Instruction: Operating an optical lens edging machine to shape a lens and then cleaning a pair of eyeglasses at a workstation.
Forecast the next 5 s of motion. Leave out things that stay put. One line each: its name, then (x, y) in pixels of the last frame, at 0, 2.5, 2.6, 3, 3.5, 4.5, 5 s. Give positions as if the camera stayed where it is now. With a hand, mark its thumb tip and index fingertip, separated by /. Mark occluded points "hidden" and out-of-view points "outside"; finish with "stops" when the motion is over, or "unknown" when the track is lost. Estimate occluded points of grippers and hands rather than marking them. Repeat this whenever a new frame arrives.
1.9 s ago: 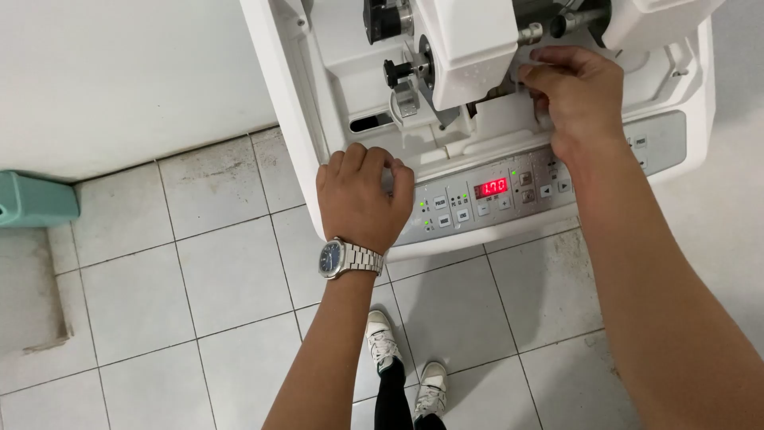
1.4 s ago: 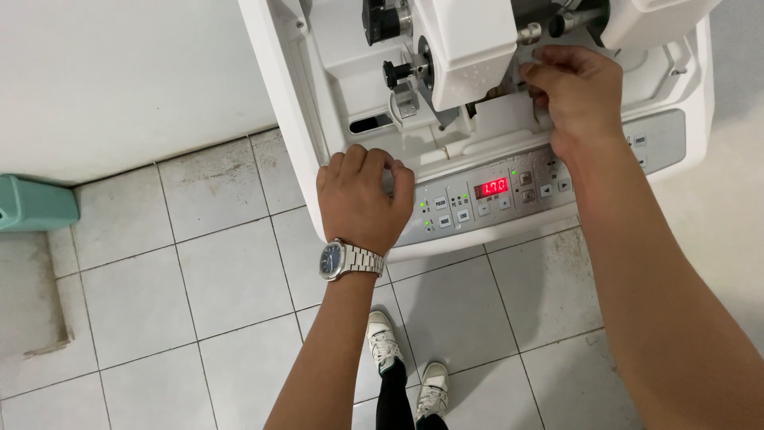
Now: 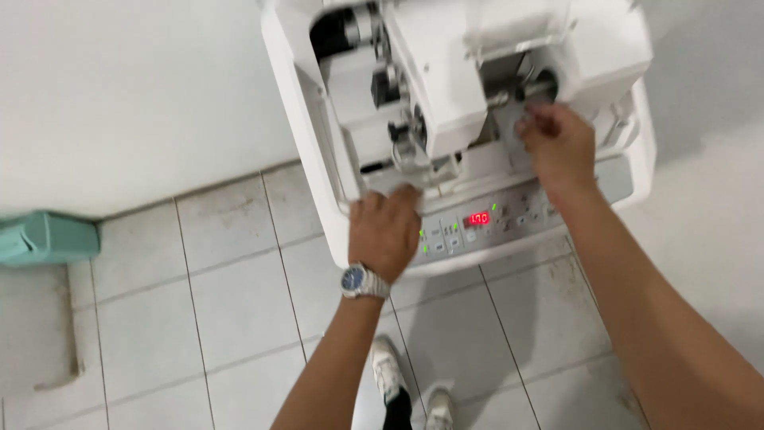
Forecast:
clear edged lens: (523, 127) outside outside outside outside hidden hidden
right hand: (519, 128)/(526, 116) outside outside outside outside outside outside

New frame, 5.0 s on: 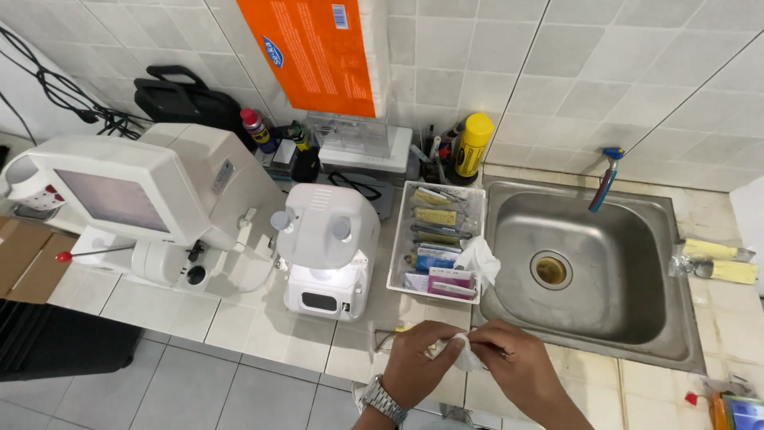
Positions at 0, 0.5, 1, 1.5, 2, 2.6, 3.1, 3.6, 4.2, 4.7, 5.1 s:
clear edged lens: hidden (495, 359) (487, 373) (480, 405) (469, 396) (458, 387) (434, 374) (425, 362) (430, 368) (403, 354) (431, 361)
small round lens block: hidden (498, 360) (490, 375) hidden hidden hidden (433, 372) (433, 370) (434, 368) (404, 354) (431, 363)
small crumpled white tissue: (467, 354) (480, 369) (502, 385) (497, 402) (470, 393) (466, 371) (442, 362) (448, 351) (449, 339) (450, 333) (444, 336)
left hand: (460, 340)/(464, 336) (467, 357)/(473, 344) (501, 401)/(481, 374) (490, 412)/(482, 405) (480, 406)/(466, 392) (468, 391)/(458, 382) (448, 379)/(435, 369) (434, 369)/(424, 360) (441, 369)/(434, 360) (410, 358)/(402, 352) (438, 369)/(428, 368)
right hand: (473, 347)/(464, 344) (512, 360)/(507, 349) (498, 371)/(492, 356) (502, 396)/(484, 371) (479, 378)/(474, 360) (466, 372)/(458, 359) (449, 369)/(446, 359) (457, 356)/(442, 338) (435, 375)/(417, 366) (456, 325)/(453, 321) (443, 351)/(438, 338)

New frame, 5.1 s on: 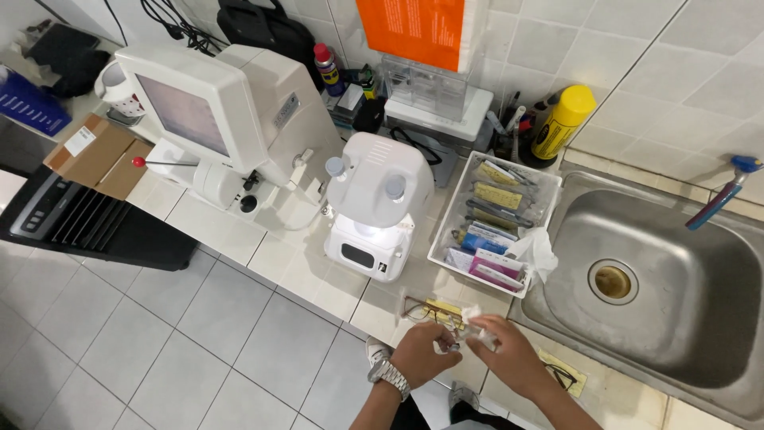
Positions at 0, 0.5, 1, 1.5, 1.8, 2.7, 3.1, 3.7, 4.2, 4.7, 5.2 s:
clear edged lens: (455, 344) (490, 334) (529, 323) (491, 352) (483, 344) (484, 365) (485, 370) (483, 374) (483, 384) (486, 391) (488, 392)
small round lens block: (455, 346) (491, 335) (531, 323) (491, 354) (483, 345) (484, 366) (486, 371) (483, 376) (485, 385) (486, 394) (489, 393)
small crumpled white tissue: (475, 324) (480, 326) (483, 318) (500, 324) stops
thin metal-framed eyeglasses: (431, 314) (431, 314) (431, 314) (443, 315) (456, 325) (472, 390) (470, 402) (472, 409) (472, 415) (478, 420) (483, 417)
left hand: (460, 354)/(451, 350) (463, 337)/(460, 309) (486, 330)/(473, 293) (437, 320)/(432, 314) (446, 341)/(438, 337) (471, 376)/(472, 372) (472, 385)/(473, 374) (468, 394)/(474, 376) (471, 401)/(473, 384) (473, 410)/(470, 398) (474, 411)/(475, 405)
right hand: (470, 337)/(467, 323) (489, 324)/(486, 324) (541, 333)/(536, 331) (500, 358)/(496, 354) (491, 345)/(483, 336) (496, 361)/(492, 347) (495, 364)/(486, 353) (495, 370)/(485, 355) (500, 375)/(493, 371) (502, 383)/(502, 383) (503, 378)/(503, 380)

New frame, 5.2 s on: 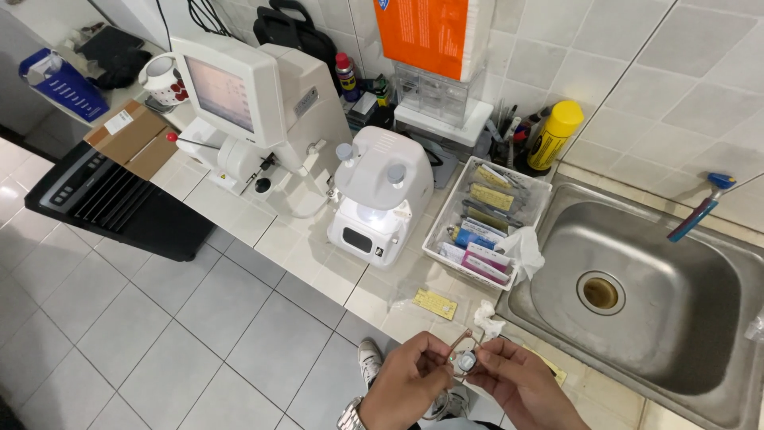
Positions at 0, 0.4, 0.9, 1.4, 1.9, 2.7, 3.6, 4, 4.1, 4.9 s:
clear edged lens: (466, 358) (462, 356) (462, 346) (464, 350) (465, 349) (446, 359) (401, 312) (383, 293) (393, 277) (469, 248)
small round lens block: (466, 360) (462, 357) (462, 347) (464, 351) (465, 350) (446, 360) (402, 313) (385, 294) (394, 277) (470, 248)
thin metal-framed eyeglasses: (456, 367) (455, 362) (454, 356) (458, 357) (456, 354) (443, 367) (400, 317) (383, 297) (390, 291) (457, 274)
metal lens pliers: hidden hidden hidden hidden hidden hidden (521, 139) (542, 109) (592, 126) (560, 286)
left hand: (449, 369)/(451, 363) (448, 368)/(451, 361) (452, 360)/(450, 352) (454, 363)/(451, 357) (450, 352)/(452, 348) (435, 372)/(442, 375) unknown
right hand: (482, 351)/(481, 353) (475, 348)/(475, 351) (460, 364)/(470, 337) (461, 369)/(474, 342) (465, 361)/(469, 353) (470, 344)/(453, 334) (511, 143)/(519, 134) (567, 95)/(574, 99) (637, 103)/(623, 103) (551, 302)/(551, 255)

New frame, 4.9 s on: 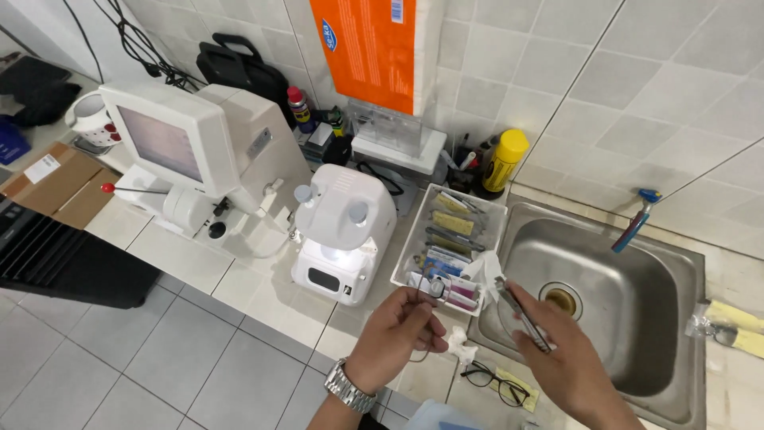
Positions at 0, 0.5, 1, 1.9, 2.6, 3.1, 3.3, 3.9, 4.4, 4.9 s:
clear edged lens: (434, 288) (442, 277) (439, 286) (431, 300) (435, 303) (410, 310) (418, 324) hidden hidden hidden
small round lens block: (436, 288) (445, 278) (442, 285) (434, 298) (439, 303) (472, 251) (472, 287) (467, 346) (424, 339) (330, 256)
thin metal-framed eyeglasses: (425, 313) (434, 307) (435, 315) (429, 330) (434, 337) (408, 332) (406, 325) (405, 336) stops
metal lens pliers: (523, 315) (464, 287) (462, 289) (453, 303) (456, 307) (502, 274) (500, 311) (484, 373) (444, 364) (491, 166)
left hand: (427, 305)/(434, 310) (436, 295)/(442, 303) (438, 299)/(446, 289) (430, 311)/(439, 301) (439, 316)/(451, 304) (413, 325)/(424, 306) (421, 340)/(436, 331) (439, 359)/(434, 330) (427, 347)/(421, 328) (337, 258)/(325, 242)
right hand: (516, 332)/(512, 285) (486, 306)/(461, 275) (506, 290)/(456, 277) (484, 308)/(448, 286) (487, 310)/(453, 292) (494, 287)/(486, 250) (490, 320)/(486, 290) (471, 375)/(461, 361) (434, 363)/(433, 376) (481, 170)/(491, 185)

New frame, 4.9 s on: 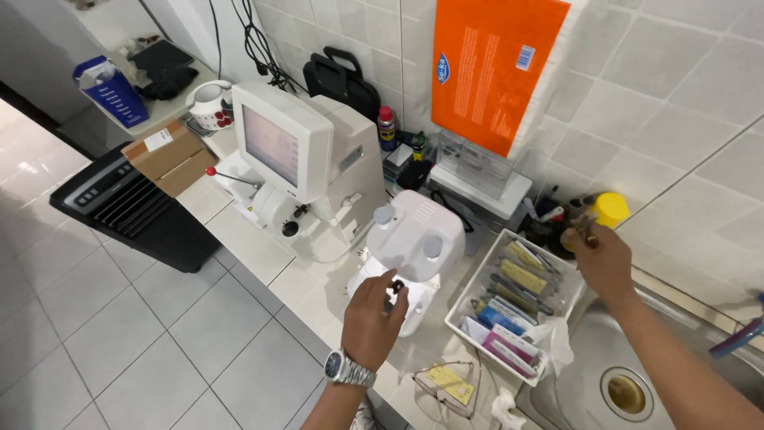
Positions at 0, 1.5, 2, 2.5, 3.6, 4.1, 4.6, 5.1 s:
small round lens block: (398, 287) (434, 243) (434, 243) (434, 243) (434, 243) hidden hidden hidden
metal lens pliers: (585, 231) (558, 231) (568, 238) hidden hidden hidden hidden hidden
left hand: (405, 292)/(396, 272) (422, 383)/(425, 380) unknown
right hand: (570, 230)/(578, 249) (560, 244)/(564, 238) (621, 336)/(620, 322) outside outside unknown

